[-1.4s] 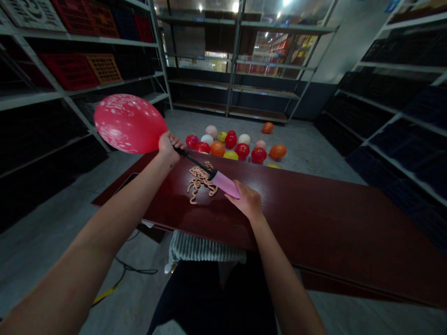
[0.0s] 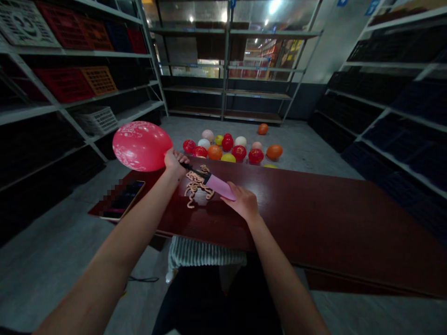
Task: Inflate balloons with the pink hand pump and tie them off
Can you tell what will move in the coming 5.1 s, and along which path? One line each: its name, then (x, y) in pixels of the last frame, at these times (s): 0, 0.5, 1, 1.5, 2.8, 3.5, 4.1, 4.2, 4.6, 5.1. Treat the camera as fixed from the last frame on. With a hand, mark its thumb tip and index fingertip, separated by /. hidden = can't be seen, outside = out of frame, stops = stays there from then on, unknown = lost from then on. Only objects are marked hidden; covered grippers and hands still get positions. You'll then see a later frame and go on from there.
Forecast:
red Happy Birthday balloon: (142, 146) (134, 51) (234, 75) (157, 134) (192, 89) (93, 122) (198, 101) (204, 98) (153, 142) (98, 130)
pink hand pump: (214, 181) (229, 173) (244, 172) (219, 179) (233, 174) (209, 183) (235, 175) (236, 173) (218, 182) (212, 183)
left hand: (177, 148)/(175, 156) (181, 96)/(180, 116) (244, 124)/(241, 139) (193, 140)/(189, 150) (220, 133)/(218, 146) (158, 138)/(155, 147) (221, 131)/(219, 145) (223, 135)/(221, 148) (190, 151)/(188, 159) (155, 131)/(155, 144)
right hand: (224, 196)/(228, 184) (231, 190)/(238, 179) (239, 185)/(247, 177) (226, 194)/(232, 183) (232, 188)/(240, 179) (223, 196)/(226, 184) (236, 187)/(242, 180) (235, 187)/(242, 180) (225, 196)/(228, 183) (224, 198)/(227, 185)

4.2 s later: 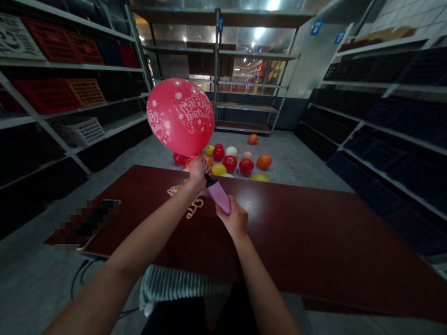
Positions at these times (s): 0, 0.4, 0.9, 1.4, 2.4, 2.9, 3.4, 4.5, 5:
red Happy Birthday balloon: (180, 117) (126, 161) (56, 152) (160, 116) (72, 169) (119, 147) (137, 154) (141, 149) (108, 148)
pink hand pump: (217, 192) (199, 203) (191, 204) (212, 194) (197, 205) (210, 203) (211, 200) (218, 198) (207, 199)
left hand: (202, 153)/(200, 167) (168, 169)/(165, 179) (128, 150)/(127, 164) (192, 149)/(192, 166) (126, 160)/(131, 174) (174, 156)/(176, 168) (184, 162)/(185, 174) (185, 165)/(193, 177) (165, 169)/(172, 175)
right hand: (217, 207)/(224, 198) (207, 216)/(211, 202) (205, 219)/(209, 205) (218, 210)/(223, 196) (215, 220)/(214, 206) (221, 219)/(222, 206) (218, 216)/(221, 203) (225, 211)/(229, 198) (221, 213)/(225, 201)

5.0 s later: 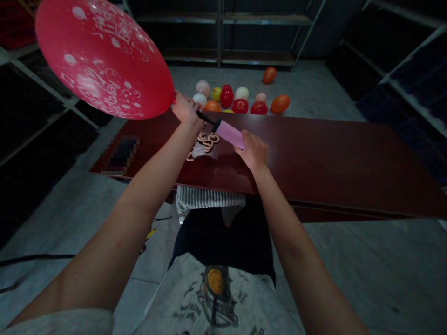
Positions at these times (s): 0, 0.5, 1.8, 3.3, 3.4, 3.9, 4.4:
red Happy Birthday balloon: (105, 58) (51, 66) (47, 57) (62, 68) (32, 74) (150, 58) (139, 46)
pink hand pump: (224, 129) (214, 135) (218, 134) (218, 136) (216, 134) (234, 132) (223, 132)
left hand: (176, 95)/(185, 100) (125, 75)/(139, 89) (135, 67)/(150, 85) (143, 81)/(152, 93) (131, 75)/(145, 87) (197, 91)/(204, 102) unknown
right hand: (238, 144)/(242, 133) (231, 149)/(233, 138) (230, 148)/(235, 138) (229, 149)/(235, 139) (230, 149)/(235, 139) (238, 143)/(245, 136) (232, 146)/(239, 137)

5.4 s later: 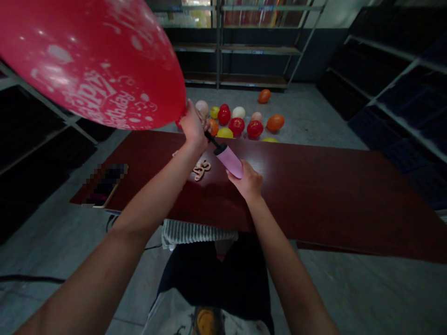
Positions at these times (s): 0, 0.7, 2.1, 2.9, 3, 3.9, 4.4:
red Happy Birthday balloon: (94, 58) (109, 122) (139, 97) outside outside (111, 117) (88, 106)
pink hand pump: (226, 155) (216, 161) (222, 157) (213, 162) (218, 159) (218, 161) (212, 163)
left hand: (187, 100)/(194, 116) (175, 118)/(180, 130) (197, 117)/(201, 129) (125, 92)/(135, 110) (136, 83)/(148, 103) (188, 119)/(188, 132) (154, 109)/(155, 121)
right hand: (229, 171)/(238, 162) (223, 175)/(231, 165) (226, 172)/(234, 164) (223, 176)/(231, 166) (225, 174)/(234, 165) (223, 175)/(231, 165) (221, 177)/(227, 167)

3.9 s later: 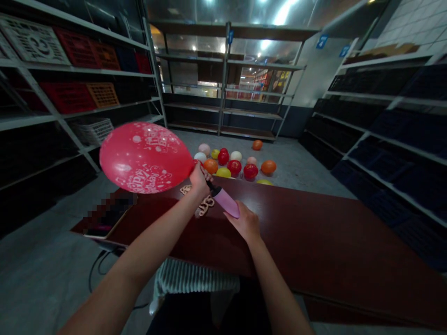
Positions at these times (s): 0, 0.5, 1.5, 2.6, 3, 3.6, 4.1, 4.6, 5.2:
red Happy Birthday balloon: (146, 157) (133, 148) (174, 147) (184, 138) (172, 160) (102, 148) (169, 149) (145, 173) (89, 161)
pink hand pump: (223, 198) (217, 199) (228, 195) (230, 196) (224, 196) (214, 201) (229, 196) (218, 197) (214, 201)
left hand: (202, 162)/(202, 172) (177, 153)/(177, 162) (214, 162)/(213, 168) (213, 159)/(213, 173) (206, 163)/(206, 174) (159, 151)/(163, 161) (202, 159)/(208, 170) (191, 171)/(192, 179) (152, 152)/(157, 164)

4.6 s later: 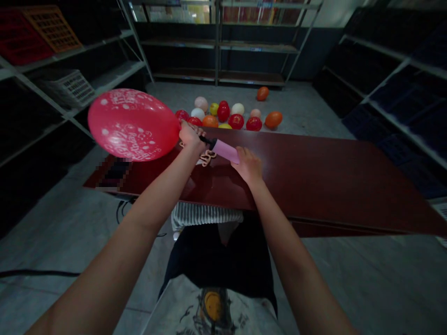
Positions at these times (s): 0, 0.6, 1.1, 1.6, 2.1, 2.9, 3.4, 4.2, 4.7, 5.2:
red Happy Birthday balloon: (134, 125) (57, 107) (147, 84) (126, 119) (53, 62) (110, 91) outside (148, 123) (177, 79) (207, 93)
pink hand pump: (220, 148) (216, 151) (236, 148) (220, 151) (221, 148) (223, 148) (214, 154) (234, 153) (223, 156) (228, 161)
left hand: (186, 121)/(189, 129) (133, 95)/(144, 111) (202, 109)/(211, 128) (180, 118)/(184, 130) (140, 91)/(148, 107) (188, 113)/(193, 124) (127, 95)/(136, 111) (208, 117)/(213, 131) (201, 120)/(202, 130) unknown
right hand: (235, 160)/(236, 150) (231, 164)/(233, 154) (240, 160)/(243, 151) (231, 162)/(235, 154) (231, 162)/(235, 154) (230, 162)/(237, 153) (226, 167)/(231, 156) (228, 157)/(232, 141) (221, 158)/(223, 156) (214, 147)/(205, 138)

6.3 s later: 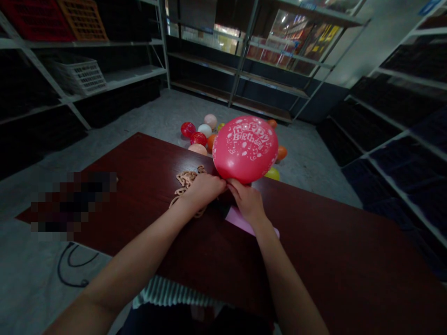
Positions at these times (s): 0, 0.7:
left hand: (221, 186)/(219, 193) (216, 194)/(215, 191)

